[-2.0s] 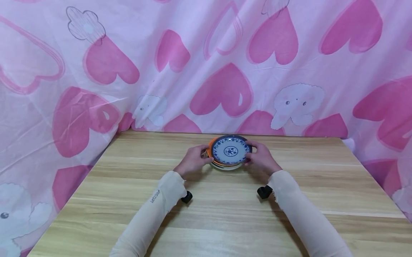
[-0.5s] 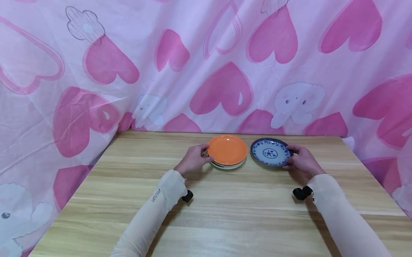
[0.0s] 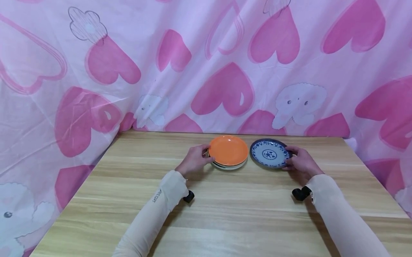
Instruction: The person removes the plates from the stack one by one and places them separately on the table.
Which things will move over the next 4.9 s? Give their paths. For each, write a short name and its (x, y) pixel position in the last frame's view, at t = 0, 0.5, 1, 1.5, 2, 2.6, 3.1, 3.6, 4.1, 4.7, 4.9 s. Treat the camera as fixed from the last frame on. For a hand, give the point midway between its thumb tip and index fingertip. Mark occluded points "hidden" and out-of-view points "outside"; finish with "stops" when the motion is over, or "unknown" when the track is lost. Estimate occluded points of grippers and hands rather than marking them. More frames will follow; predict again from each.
right hand: (288, 155) (286, 154) (285, 154) (285, 154) (284, 154) (288, 150) (281, 144) (267, 142) (253, 143) (243, 147) (242, 147)

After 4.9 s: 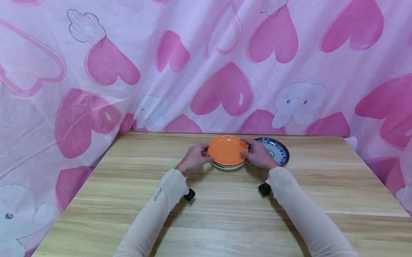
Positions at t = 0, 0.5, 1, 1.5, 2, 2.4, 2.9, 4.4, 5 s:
orange plate: (228, 150) (231, 149) (232, 149) (235, 148) (239, 148) (242, 150) (248, 156) (270, 178) (279, 184)
right hand: (241, 147) (242, 148) (245, 148) (247, 147) (252, 146) (255, 148) (261, 153) (279, 171) (288, 178)

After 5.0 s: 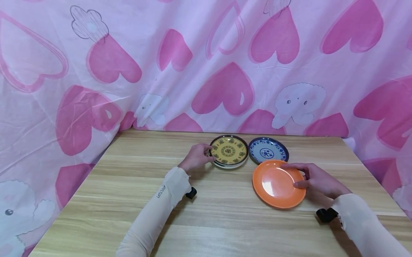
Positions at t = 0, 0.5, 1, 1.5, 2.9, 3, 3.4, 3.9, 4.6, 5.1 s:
orange plate: (279, 183) (282, 186) (282, 188) (283, 191) (284, 191) (284, 190) (281, 192) stops
right hand: (288, 177) (291, 180) (291, 184) (292, 187) (294, 187) (294, 187) (294, 186) (285, 168) (252, 146) (246, 146)

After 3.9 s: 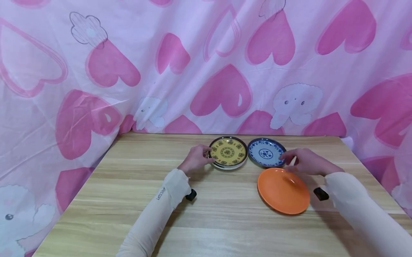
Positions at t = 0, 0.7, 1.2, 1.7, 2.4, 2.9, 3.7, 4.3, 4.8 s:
right hand: (284, 168) (251, 146) (244, 146) (241, 149) (241, 150) (242, 150) (245, 149) stops

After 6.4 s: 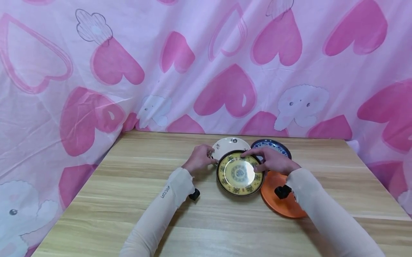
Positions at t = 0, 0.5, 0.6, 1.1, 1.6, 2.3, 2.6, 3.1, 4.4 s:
yellow patterned plate with dark rim: (240, 173) (239, 180) (238, 181) (236, 186) (235, 190) (234, 192) stops
right hand: (250, 165) (247, 171) (246, 171) (243, 175) (241, 180) (241, 182) (241, 184) (240, 186) (240, 188)

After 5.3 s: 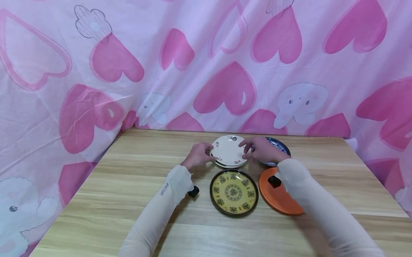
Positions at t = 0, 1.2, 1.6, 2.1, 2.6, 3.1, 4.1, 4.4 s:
cream plate with small floral motifs: (230, 150) (228, 151) (227, 151) (223, 151) (219, 151) (214, 150) (196, 161) (192, 167)
left hand: (215, 154) (215, 151) (214, 152) (210, 152) (205, 152) (201, 151) (181, 158) (178, 162)

